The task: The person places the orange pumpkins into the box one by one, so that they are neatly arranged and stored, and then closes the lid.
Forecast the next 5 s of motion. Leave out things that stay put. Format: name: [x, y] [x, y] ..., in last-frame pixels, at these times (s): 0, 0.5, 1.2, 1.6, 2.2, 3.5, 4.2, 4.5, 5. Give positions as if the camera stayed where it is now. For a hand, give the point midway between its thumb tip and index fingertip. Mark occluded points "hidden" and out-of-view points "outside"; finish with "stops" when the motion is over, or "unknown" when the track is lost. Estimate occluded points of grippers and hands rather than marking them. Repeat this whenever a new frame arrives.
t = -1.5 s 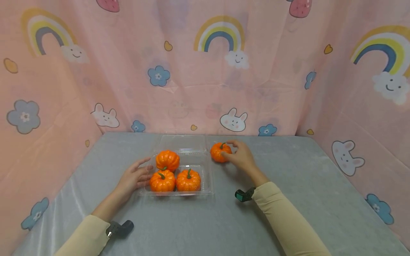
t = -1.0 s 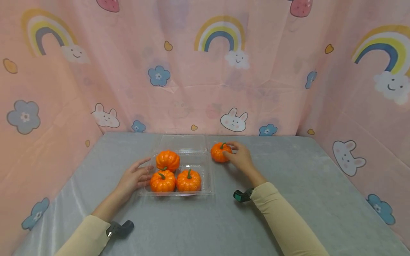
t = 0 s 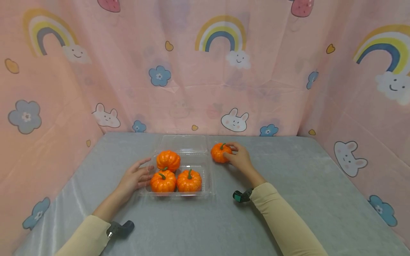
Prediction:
small orange pumpkin: [222, 153] [222, 152] [222, 146] [216, 144] [205, 148] [196, 158] [195, 158] stops
right hand: [230, 149] [231, 148] [231, 143] [225, 141] [214, 147] [203, 159] [202, 156] stops

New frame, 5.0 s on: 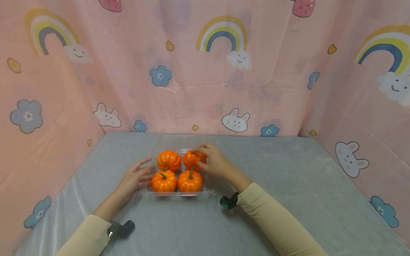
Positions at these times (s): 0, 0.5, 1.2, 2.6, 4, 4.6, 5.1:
right hand: [200, 157] [202, 157] [214, 145] stops

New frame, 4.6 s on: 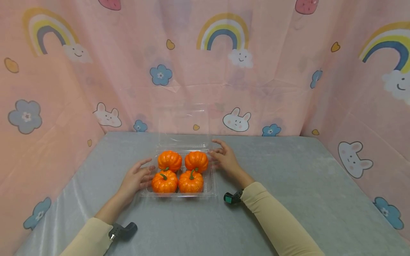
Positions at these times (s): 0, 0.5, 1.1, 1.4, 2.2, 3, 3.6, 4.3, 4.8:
right hand: [217, 146] [217, 147] [217, 148] [217, 149] [219, 152] [221, 156] [221, 158] [221, 163] [220, 175]

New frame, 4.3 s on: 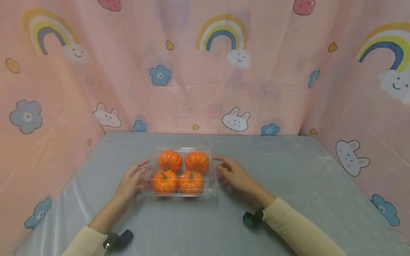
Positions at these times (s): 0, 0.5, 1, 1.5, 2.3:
left hand: [154, 164] [153, 172] [152, 178] stops
right hand: [220, 163] [220, 174] [218, 179] stops

